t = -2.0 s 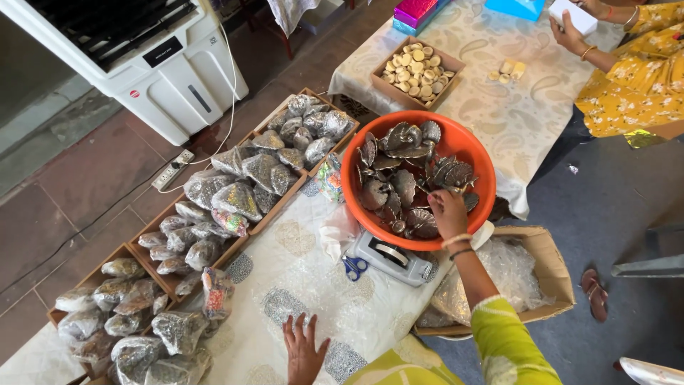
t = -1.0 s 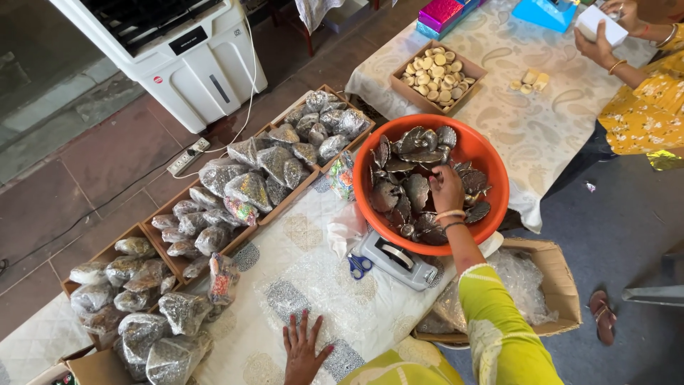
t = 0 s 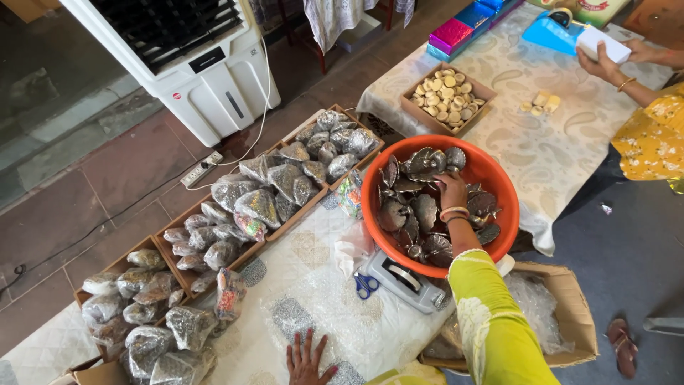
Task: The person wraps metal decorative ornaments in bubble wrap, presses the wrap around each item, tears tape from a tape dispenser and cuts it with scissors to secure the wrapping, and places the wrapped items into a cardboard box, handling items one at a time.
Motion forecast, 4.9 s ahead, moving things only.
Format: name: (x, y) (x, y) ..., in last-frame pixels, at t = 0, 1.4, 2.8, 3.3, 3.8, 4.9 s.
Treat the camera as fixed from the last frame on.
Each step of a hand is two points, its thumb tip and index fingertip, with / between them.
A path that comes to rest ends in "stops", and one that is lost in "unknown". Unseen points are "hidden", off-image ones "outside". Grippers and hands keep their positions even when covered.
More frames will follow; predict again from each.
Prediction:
large scalloped silver dish: (430, 168) (352, 301) (470, 194) (477, 187) stops
small leaf-shaped metal dish: hidden hidden hidden (431, 234) (438, 224) (315, 349)
left hand: (338, 365)/(323, 336) (327, 374)/(319, 351) (328, 382)/(319, 352) (342, 383)/(329, 351) (332, 375)/(323, 353) (299, 345)/(310, 333)
right hand: (438, 182)/(435, 175) (368, 290)/(368, 289) (486, 196)/(491, 191) (430, 236)/(435, 235) (459, 227)/(454, 221) (354, 260)/(349, 249)

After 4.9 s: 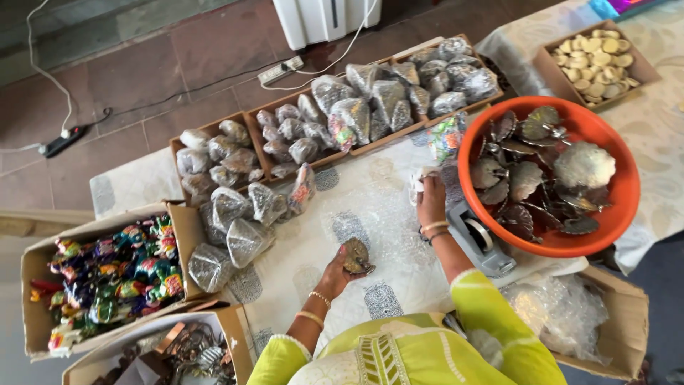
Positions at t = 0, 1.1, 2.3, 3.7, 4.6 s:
small leaf-shaped metal dish: (356, 256) (347, 248) (381, 227) (350, 227) (355, 229)
white wiping cloth: (420, 186) (362, 264) (401, 197) stops
clear bubble wrap sheet: (374, 230) (374, 230) (371, 237) (359, 228) (370, 232)
left hand: (344, 247)/(354, 241) (349, 242)/(359, 239) (362, 264)/(364, 257) (378, 241)/(383, 234) (363, 244)/(364, 230)
right hand: (419, 192)/(419, 179) (366, 279)/(355, 274) (378, 234)/(386, 220) (391, 234)/(376, 228) (400, 233)/(397, 230)

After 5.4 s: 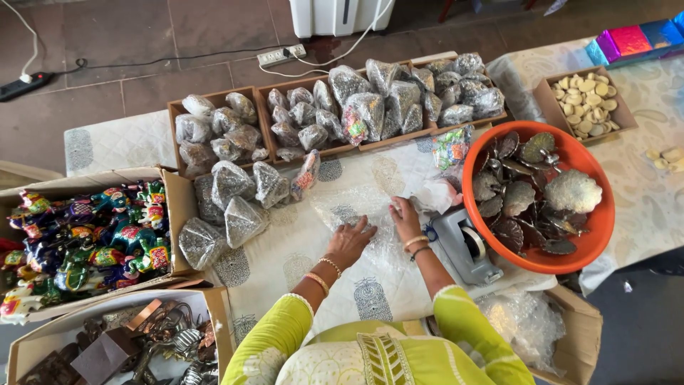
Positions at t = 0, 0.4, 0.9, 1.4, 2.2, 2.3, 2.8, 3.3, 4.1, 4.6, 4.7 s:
blue-handled scissors: (426, 230) (426, 230) (426, 230) (426, 230) (426, 230) (426, 232) (428, 238) (427, 238) (423, 253) (417, 263) (416, 276)
clear bubble wrap sheet: (367, 227) (366, 222) (367, 228) (369, 225) (373, 219) (378, 222) (382, 221) (382, 223) (379, 229) stops
left hand: (369, 240)/(375, 227) (372, 241)/(376, 229) (371, 245)/(374, 235) (371, 251)/(379, 234) (364, 252)/(373, 234) (361, 248)/(374, 239) (381, 256)/(381, 240) (384, 256)/(386, 237) (374, 255)/(394, 245) stops
right hand: (391, 205)/(392, 199) (376, 206)/(381, 194) (382, 234)/(376, 223) (389, 224)/(386, 220) (405, 248)/(407, 241) (426, 238)/(429, 229) (414, 255)/(413, 241) (400, 253)/(406, 245) (421, 269)/(429, 253) (415, 282)/(419, 263) (409, 289)/(414, 276)

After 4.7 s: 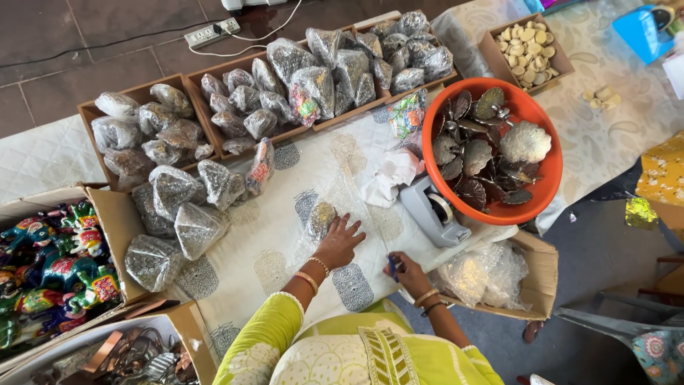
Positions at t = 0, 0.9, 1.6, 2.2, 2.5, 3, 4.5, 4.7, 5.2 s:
blue-handled scissors: (391, 260) (380, 256) (379, 247) (376, 245) (375, 240) (373, 233) (374, 228) (373, 228) (370, 224)
left hand: (347, 248)/(366, 232) (355, 244)/(363, 237) (354, 244)/(363, 238) (353, 245)/(363, 237) (355, 245)/(366, 237) (356, 246)/(368, 234) (351, 230)/(345, 201) stops
right hand: (385, 271)/(388, 257) (376, 262)/(373, 257) (373, 255)/(372, 251) (369, 249)/(371, 245) (367, 242)/(371, 242) (364, 237)/(372, 238) (365, 236)/(371, 234) (364, 236)/(375, 234) (361, 232)/(371, 229)

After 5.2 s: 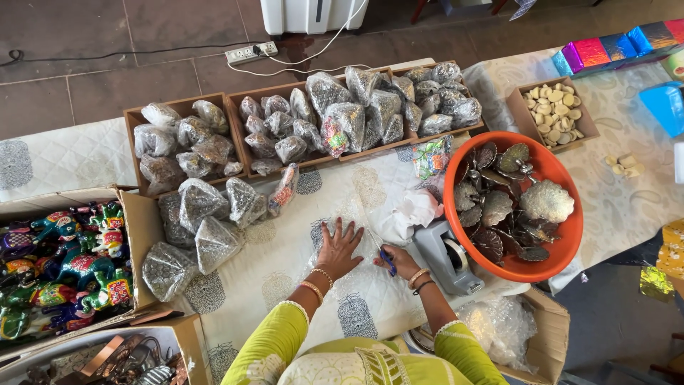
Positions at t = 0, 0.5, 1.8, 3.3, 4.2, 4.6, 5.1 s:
blue-handled scissors: (384, 255) (384, 254) (379, 242) (371, 224) stops
right hand: (372, 261)/(382, 260) (372, 261)/(382, 261) (367, 253)/(377, 248) (359, 232)/(373, 229) (358, 231)/(371, 225) (365, 230)/(379, 224) (360, 232)/(373, 226)

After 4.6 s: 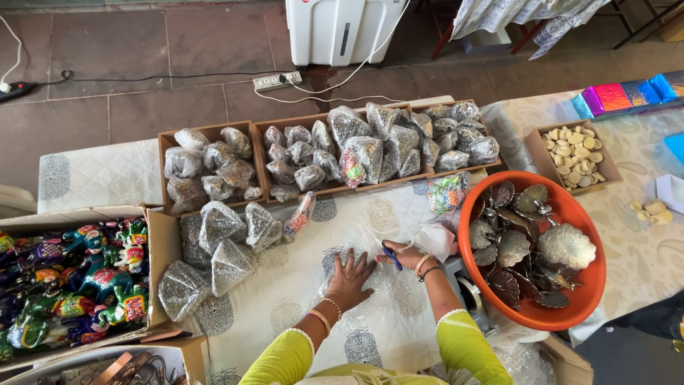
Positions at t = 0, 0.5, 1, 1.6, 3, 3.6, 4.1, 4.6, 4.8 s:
left hand: (373, 293)/(373, 260) (373, 292)/(372, 261) (373, 292)/(373, 260) (366, 239)/(356, 217) (365, 227)/(366, 218) (365, 229)/(366, 217) (368, 234)/(372, 213) (364, 246)/(367, 235) (356, 292)/(356, 271)
right hand: (375, 260)/(389, 255) (370, 262)/(383, 256) (369, 261)/(383, 256) (375, 258)/(384, 256) (367, 261)/(383, 254) (365, 261)/(383, 253) (366, 263)/(382, 253) (377, 274)/(394, 264) (385, 283)/(390, 272)

